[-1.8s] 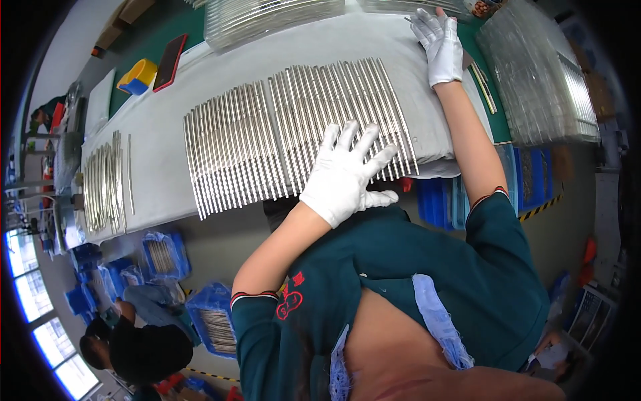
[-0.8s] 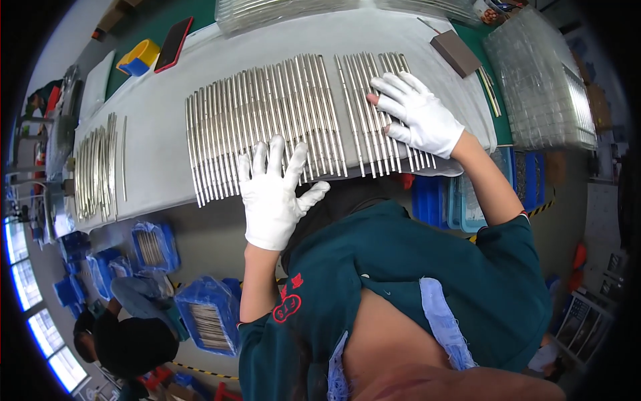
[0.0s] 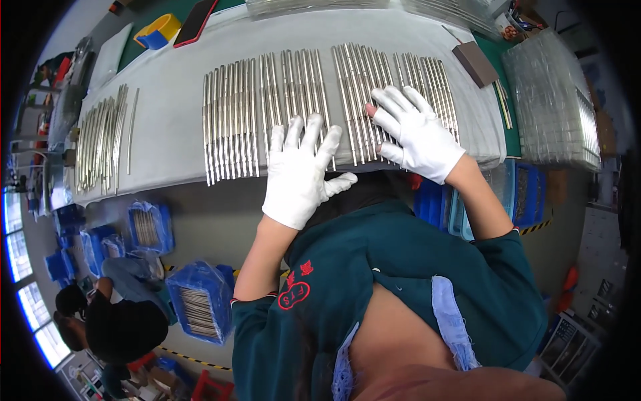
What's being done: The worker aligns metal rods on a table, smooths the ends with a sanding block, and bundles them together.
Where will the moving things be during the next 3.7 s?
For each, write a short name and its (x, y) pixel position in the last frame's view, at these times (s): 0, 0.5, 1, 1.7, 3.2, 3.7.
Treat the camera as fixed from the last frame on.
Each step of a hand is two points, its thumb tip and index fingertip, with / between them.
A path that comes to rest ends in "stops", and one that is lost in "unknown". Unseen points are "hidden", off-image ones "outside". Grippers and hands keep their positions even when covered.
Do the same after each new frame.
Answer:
bundle of shiny metal rods: (238, 120) (243, 116) (271, 111) stops
left hand: (352, 179)/(335, 126) (259, 129)/(224, 102) (286, 115)/(257, 87) (309, 129)/(280, 100) (364, 170)/(345, 113) (320, 174)/(298, 114)
right hand: (380, 144)/(372, 104) (420, 112)/(418, 80) (410, 117)/(406, 85) (371, 186)/(365, 123) (378, 170)/(378, 112) (417, 181)/(416, 123)

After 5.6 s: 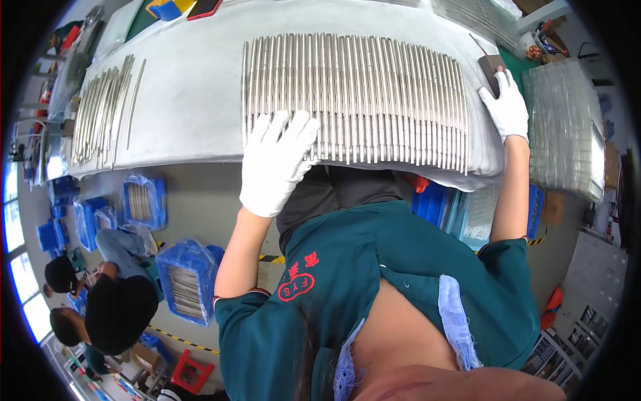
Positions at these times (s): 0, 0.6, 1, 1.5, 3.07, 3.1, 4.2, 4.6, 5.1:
dark brown sanding block: (492, 70) (421, 69) (405, 67) (345, 66) (508, 95) (508, 95) (466, 81) (477, 85) (451, 100)
left hand: (307, 160)/(315, 122) (322, 163)/(321, 127) (326, 164)/(323, 128) (330, 167)/(328, 132) (322, 170)/(305, 121) (322, 170)/(305, 121) (437, 171)/(452, 144) (442, 172)/(451, 147) (438, 177)/(445, 155)
right hand: (483, 87)/(499, 66) (438, 82)/(440, 49) (422, 89)/(416, 49) (373, 77)/(344, 45) (433, 178)/(445, 117) (433, 179)/(444, 118) (464, 102)/(482, 73) (481, 98)/(491, 76) (470, 117)/(463, 86)

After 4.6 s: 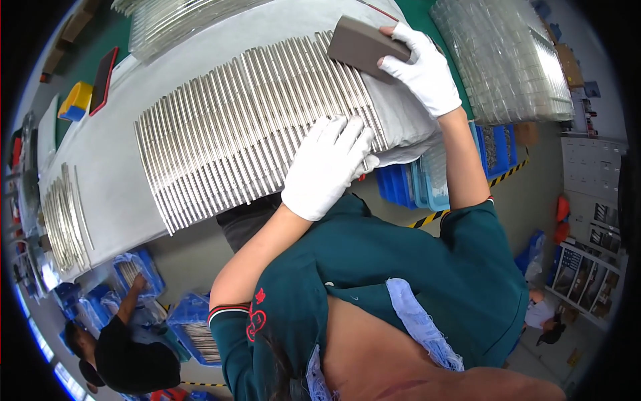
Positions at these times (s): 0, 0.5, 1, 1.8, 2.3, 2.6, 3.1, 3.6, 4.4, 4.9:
dark brown sanding block: (367, 49) (338, 82) (368, 71) (356, 72) (404, 41) (404, 47) stops
row of shiny metal rods: (278, 115) (278, 115) (278, 115) (278, 115) (278, 115) (278, 115) (278, 115) (265, 115) (260, 120) (239, 146)
bundle of shiny metal rods: (180, 158) (180, 158) (180, 158) (180, 158) (180, 158) (180, 158) (180, 158) (188, 153) (182, 156) (167, 169)
left hand: (367, 158)/(364, 129) (364, 165)/(361, 141) (364, 165)/(362, 141) (367, 166)/(362, 143) (369, 165)/(363, 140) (376, 175)/(365, 132) (333, 176)/(305, 134) (217, 189)/(178, 163) (250, 212)/(210, 165) (221, 222)/(178, 181)
right hand: (381, 60)/(385, 29) (372, 88)/(351, 58) (389, 81)/(370, 52) (381, 83)/(363, 53) (419, 58)/(426, 30) (418, 63)/(433, 29) (335, 156)/(321, 105) (296, 171)/(273, 105) (297, 161)/(267, 122) (204, 157)/(173, 136)

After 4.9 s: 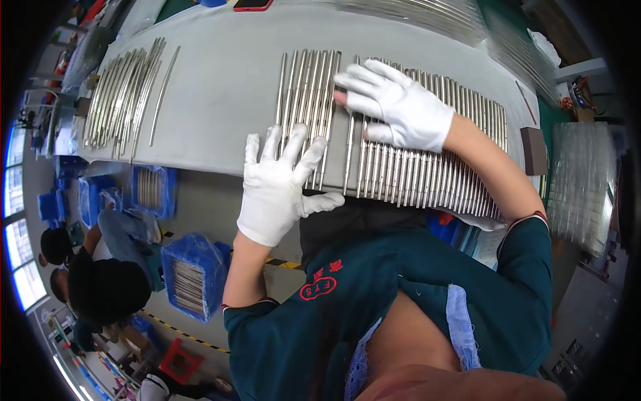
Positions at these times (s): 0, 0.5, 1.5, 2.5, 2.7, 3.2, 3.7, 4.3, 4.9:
row of shiny metal rods: (413, 150) (400, 147) (400, 147) (429, 146) (432, 147) (430, 149) (452, 158) (462, 149) (445, 144)
bundle of shiny metal rods: (311, 118) (308, 123) (319, 120) (250, 110) stops
left hand: (336, 201)/(320, 139) (339, 216)/(329, 160) (344, 221)/(336, 174) (395, 224)/(409, 173) (388, 219)/(404, 180) (388, 220)/(407, 183) (362, 214)/(379, 177) (439, 229)/(469, 203) (419, 225)/(445, 195)
right hand: (362, 134)/(338, 93) (291, 85)/(273, 59) (299, 75)/(278, 47) (369, 85)/(354, 45) (353, 84)/(338, 49) (340, 81)/(326, 48) (348, 68)/(333, 27) (417, 83)/(411, 47) (394, 78)/(386, 46)

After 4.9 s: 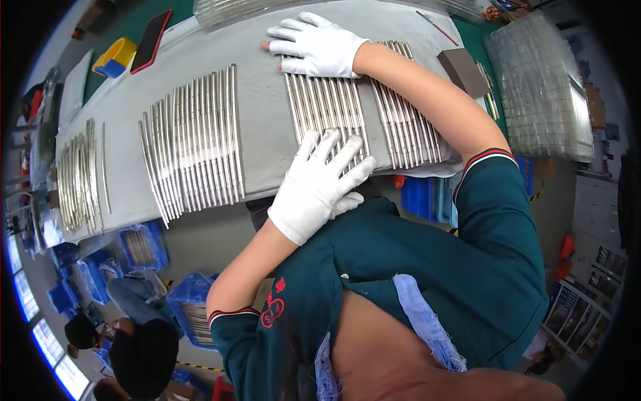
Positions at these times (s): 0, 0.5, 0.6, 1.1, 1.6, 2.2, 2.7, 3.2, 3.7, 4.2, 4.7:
row of shiny metal rods: (346, 108) (339, 111) (329, 109) (392, 113) (363, 118) (386, 116) (276, 137) (300, 135) (278, 143) (295, 122) (318, 119)
bundle of shiny metal rods: (183, 145) (183, 145) (183, 145) (183, 145) (183, 145) (185, 145) (186, 150) (188, 142) (201, 143) (204, 137) (238, 126)
left hand: (358, 199)/(370, 160) (346, 198)/(357, 161) (329, 201)/(335, 162) (313, 200)/(301, 152) (307, 201)/(296, 156) (305, 199)/(294, 155) (304, 205)/(290, 162) (230, 203)/(200, 184) (160, 226)/(145, 214) (190, 138)/(170, 129) (232, 127)/(200, 118)
right hand: (280, 68)/(265, 42) (278, 63)/(261, 31) (291, 56)/(274, 20) (362, 67)/(350, 35) (307, 55)/(293, 21) (341, 63)/(320, 30) (228, 93)/(203, 64) (246, 102)/(221, 71) (218, 139)/(189, 119) (324, 148)/(289, 120) (385, 129)/(363, 90)

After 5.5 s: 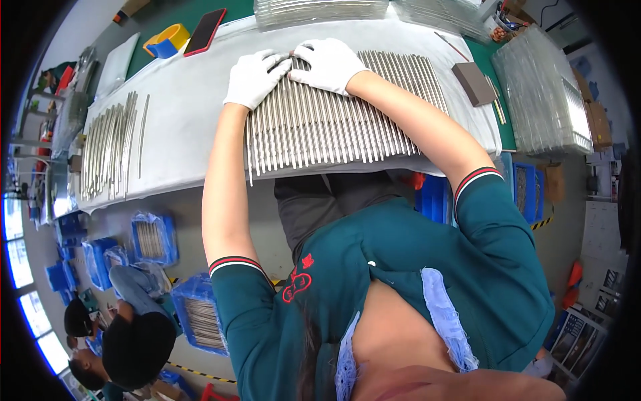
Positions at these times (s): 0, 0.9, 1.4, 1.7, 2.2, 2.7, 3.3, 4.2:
row of shiny metal rods: (366, 112) (382, 116) (386, 107) stops
bundle of shiny metal rods: (280, 120) (286, 130) (284, 130) (287, 131) (287, 125) (283, 128) (280, 127) (237, 45)
left hand: (287, 63)/(280, 58) (250, 171)/(242, 134) (270, 151)/(279, 126) (275, 152)/(287, 130) (299, 162)/(313, 133) (296, 161)/(323, 132) (306, 157)/(319, 137) (249, 15)/(246, 23)
right hand: (290, 72)/(295, 54) (378, 170)/(355, 128) (358, 192)/(343, 140) (343, 185)/(331, 136) (336, 176)/(327, 126) (339, 166)/(332, 127) (341, 170)/(334, 124) (243, 104)/(236, 72)

